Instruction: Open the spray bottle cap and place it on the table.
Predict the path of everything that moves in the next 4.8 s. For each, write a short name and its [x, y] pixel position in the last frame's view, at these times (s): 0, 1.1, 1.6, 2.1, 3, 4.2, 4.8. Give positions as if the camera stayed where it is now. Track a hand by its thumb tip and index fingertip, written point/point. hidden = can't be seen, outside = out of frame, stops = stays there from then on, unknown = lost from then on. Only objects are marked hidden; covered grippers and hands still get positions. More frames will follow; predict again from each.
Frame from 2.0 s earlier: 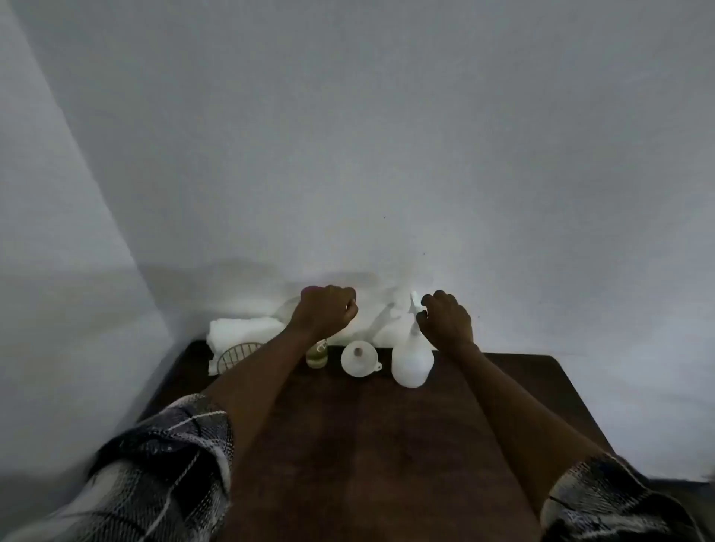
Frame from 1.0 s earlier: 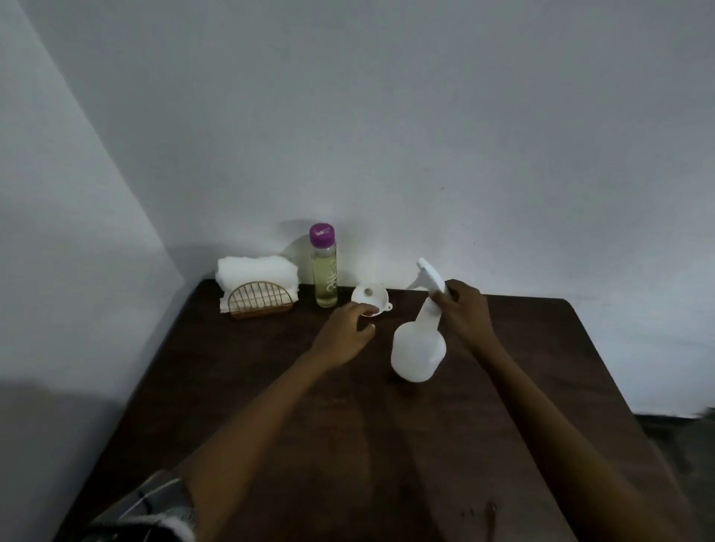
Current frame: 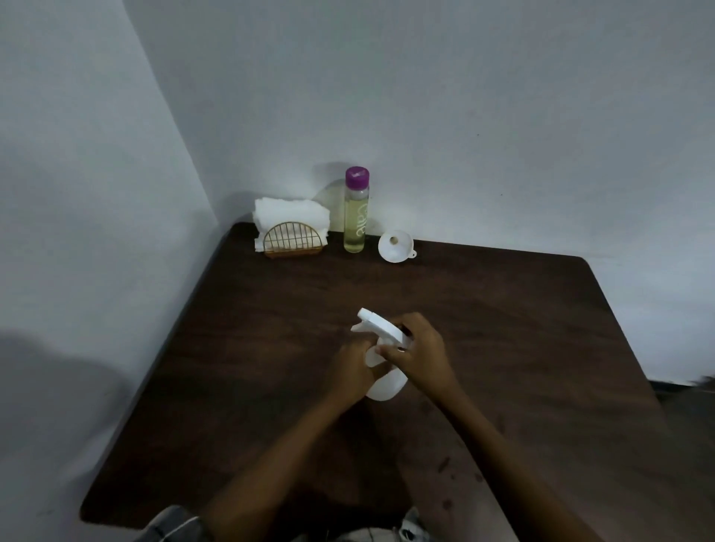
right hand: [377, 346]/[388, 333] [381, 355]/[393, 325] [388, 355]/[390, 330] stops

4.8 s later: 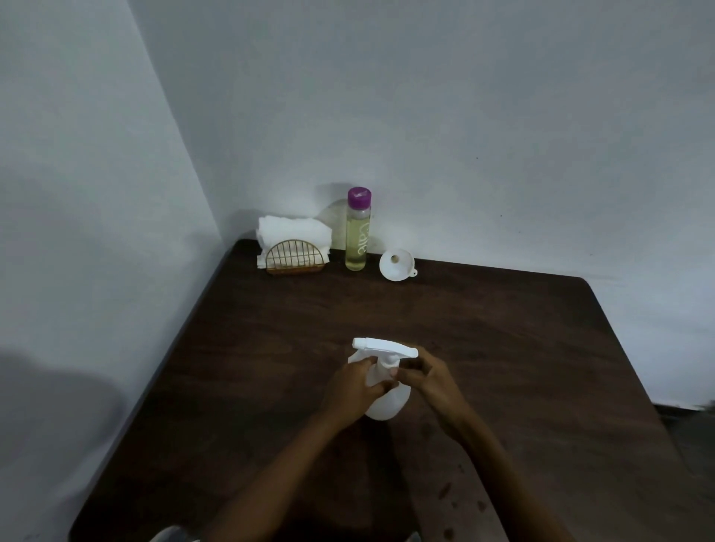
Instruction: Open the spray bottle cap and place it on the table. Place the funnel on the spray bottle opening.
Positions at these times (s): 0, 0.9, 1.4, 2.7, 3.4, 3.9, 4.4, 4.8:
white trigger spray cap with tube: [384, 351] [384, 348] [384, 349] [563, 301] [522, 314] [460, 363] [461, 367] [457, 379]
left hand: [395, 374]/[385, 361] [396, 375]/[385, 362] [396, 375]/[385, 361] [398, 381]/[389, 354] [397, 380]/[386, 351] [397, 381]/[386, 352] [399, 389]/[380, 340] [352, 292]/[360, 292]
right hand: [389, 371]/[390, 347] [390, 369]/[390, 352] [381, 371]/[390, 347] [539, 298]/[537, 294] [504, 332]/[507, 332] [446, 379]/[455, 381] [450, 365]/[468, 382] [439, 315]/[441, 325]

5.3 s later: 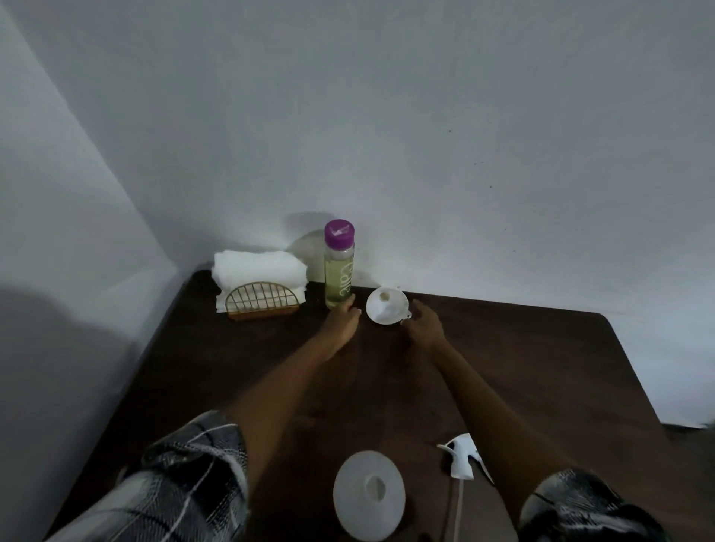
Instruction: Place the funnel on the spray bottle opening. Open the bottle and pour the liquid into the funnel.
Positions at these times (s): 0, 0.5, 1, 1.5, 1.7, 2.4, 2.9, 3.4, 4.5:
white plastic funnel: [387, 305] [389, 307] [400, 341] [401, 449] [395, 471] [381, 498] [388, 508] stops
clear bottle of yellow liquid: [338, 275] [338, 275] [338, 275] [338, 275] [338, 275] [338, 275] [338, 275] [338, 276] [414, 331]
purple bottle cap: [338, 234] [338, 234] [338, 234] [338, 234] [338, 234] [338, 234] [338, 234] [338, 234] [421, 274]
left hand: [358, 308]/[354, 294] [369, 305]/[370, 295] [370, 351]/[367, 319] [370, 462]/[365, 416] [362, 480]/[358, 428] [352, 501]/[345, 460] [330, 463]/[339, 443] [337, 279]/[318, 245] [465, 310]/[427, 235]
right hand: [397, 317]/[400, 315] [401, 314]/[405, 297] [434, 348]/[425, 321] [444, 443]/[436, 435] [437, 463]/[428, 455] [425, 485]/[414, 470] [437, 460]/[425, 460] [388, 332]/[380, 333] [388, 349]/[417, 285]

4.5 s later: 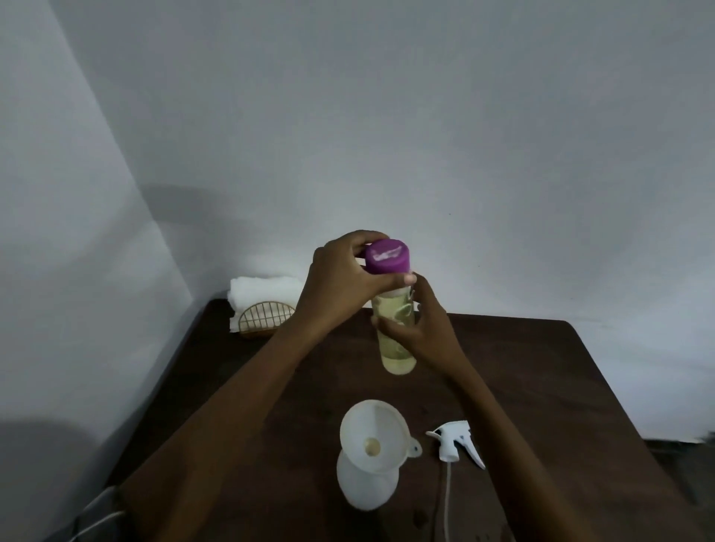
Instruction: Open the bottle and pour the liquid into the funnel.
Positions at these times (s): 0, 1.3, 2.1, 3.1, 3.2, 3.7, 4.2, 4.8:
clear bottle of yellow liquid: [394, 321] [528, 527] [510, 529] [494, 510] [493, 508] [490, 495] [475, 491] [476, 495]
purple bottle cap: [387, 257] [559, 462] [539, 467] [515, 453] [510, 448] [506, 433] [487, 432] [497, 430]
left hand: [416, 277]/[390, 234] [558, 497]/[520, 380] [498, 447]/[473, 357] [511, 459]/[463, 338] [496, 449]/[463, 333] [440, 387]/[448, 352] [526, 456]/[482, 347] [481, 439]/[466, 351]
right hand: [370, 316]/[389, 275] [489, 502]/[497, 432] [466, 505]/[482, 446] [451, 484]/[467, 423] [448, 481]/[467, 420] [444, 468]/[467, 421] [429, 460]/[450, 406] [437, 465]/[453, 412]

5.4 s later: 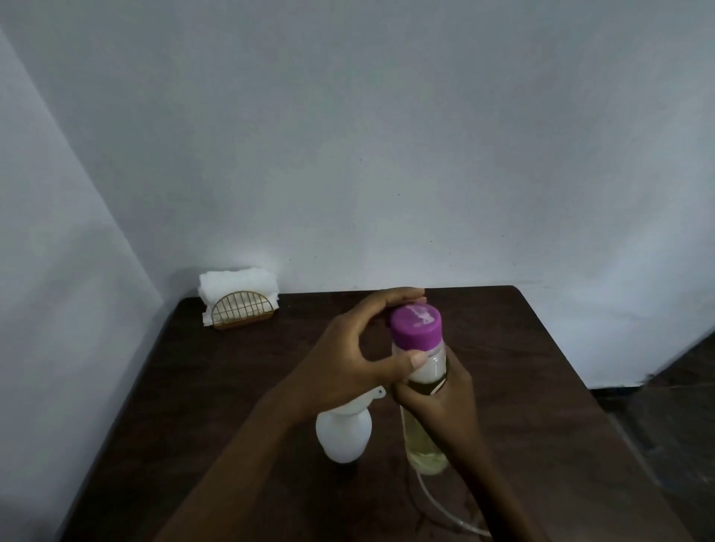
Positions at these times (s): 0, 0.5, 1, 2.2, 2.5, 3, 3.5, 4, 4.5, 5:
white plastic funnel: [357, 401] [357, 401] [357, 401] [357, 401] [357, 401] [357, 401] [329, 386] stops
clear bottle of yellow liquid: [423, 403] [422, 400] [424, 399] [421, 396] [417, 395] [419, 386] [415, 381] [410, 375] stops
purple bottle cap: [416, 325] [414, 321] [418, 321] [282, 436] [293, 460] [286, 468] stops
left hand: [423, 353]/[421, 290] [435, 344]/[419, 271] [425, 347]/[422, 289] [296, 456]/[281, 418] [304, 475]/[286, 433] [355, 426]/[314, 343] [356, 408]/[332, 349] stops
right hand: [388, 380]/[400, 344] [385, 376]/[400, 339] [389, 379]/[402, 341] [386, 400]/[402, 363] [387, 401]/[400, 364] [393, 403]/[396, 366] [388, 399]/[388, 367] [391, 392]/[389, 368] [390, 390]/[385, 356] [390, 390]/[384, 353]

